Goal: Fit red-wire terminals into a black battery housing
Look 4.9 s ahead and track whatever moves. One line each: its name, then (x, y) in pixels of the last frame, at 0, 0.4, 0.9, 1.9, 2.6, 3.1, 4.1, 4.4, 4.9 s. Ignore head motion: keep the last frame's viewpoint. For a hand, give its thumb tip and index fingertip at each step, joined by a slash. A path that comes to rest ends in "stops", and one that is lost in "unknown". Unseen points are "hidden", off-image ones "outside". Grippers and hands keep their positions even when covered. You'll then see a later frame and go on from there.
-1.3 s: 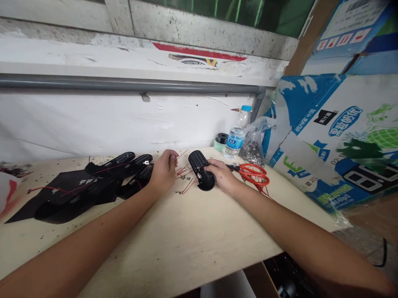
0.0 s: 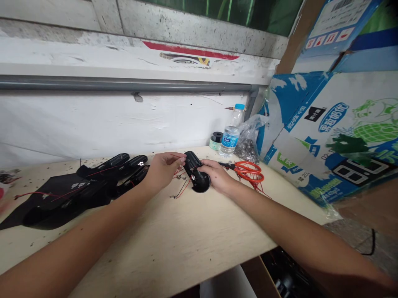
black battery housing: (197, 171) (195, 175) (189, 184) stops
red wire with metal terminal: (181, 158) (182, 159) (184, 162) (192, 163) (192, 167) hidden hidden hidden hidden
left hand: (186, 159)/(188, 159) (187, 158)/(187, 160) (189, 159)/(186, 163) (193, 164)/(192, 162) (189, 165)/(193, 167) stops
right hand: (197, 169)/(194, 168) (197, 170)/(195, 166) (194, 180)/(189, 168) (195, 163)/(197, 167) (195, 168)/(190, 171) (195, 168)/(190, 176) (195, 168)/(192, 173) (196, 167)/(194, 171) (193, 170)/(196, 179)

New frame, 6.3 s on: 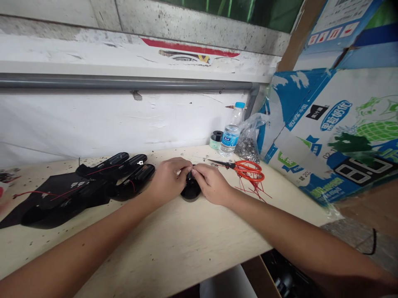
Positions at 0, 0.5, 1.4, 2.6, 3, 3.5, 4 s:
red wire with metal terminal: hidden hidden (191, 160) (191, 164) (189, 174) stops
left hand: (189, 167)/(193, 174) (188, 167)/(193, 174) (188, 162)/(192, 163) (190, 162)/(190, 164) (191, 171)/(191, 173) (191, 173)/(193, 176) (192, 174)/(193, 175)
right hand: (193, 171)/(196, 181) (193, 170)/(196, 181) (197, 160)/(194, 169) (197, 161)/(195, 167) (204, 170)/(198, 165) (199, 169)/(194, 165) (198, 167)/(195, 163)

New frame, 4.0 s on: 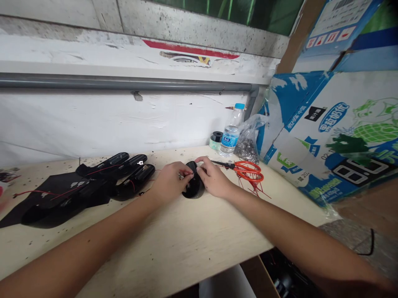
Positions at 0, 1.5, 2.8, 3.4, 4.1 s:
black battery housing: (193, 180) (192, 181) (190, 174) stops

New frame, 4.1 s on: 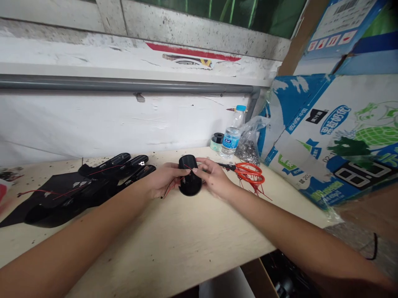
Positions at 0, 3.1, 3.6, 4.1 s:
black battery housing: (189, 175) (191, 172) (197, 162) (196, 170)
right hand: (192, 169)/(194, 161) (196, 165)/(198, 160) (203, 159)/(204, 152) (199, 166)/(198, 159)

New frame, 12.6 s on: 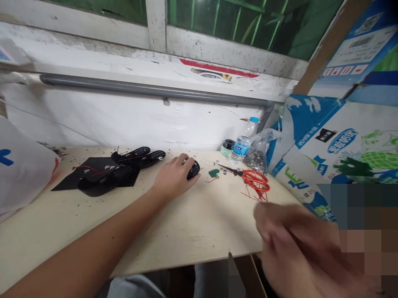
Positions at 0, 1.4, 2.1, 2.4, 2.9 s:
left hand: (198, 173)/(193, 164) (194, 165)/(195, 162) (188, 164)/(189, 164) stops
right hand: (254, 206)/(257, 210) (206, 158)/(203, 165) (208, 169)/(206, 169) (207, 188)/(205, 187) (214, 157)/(214, 159)

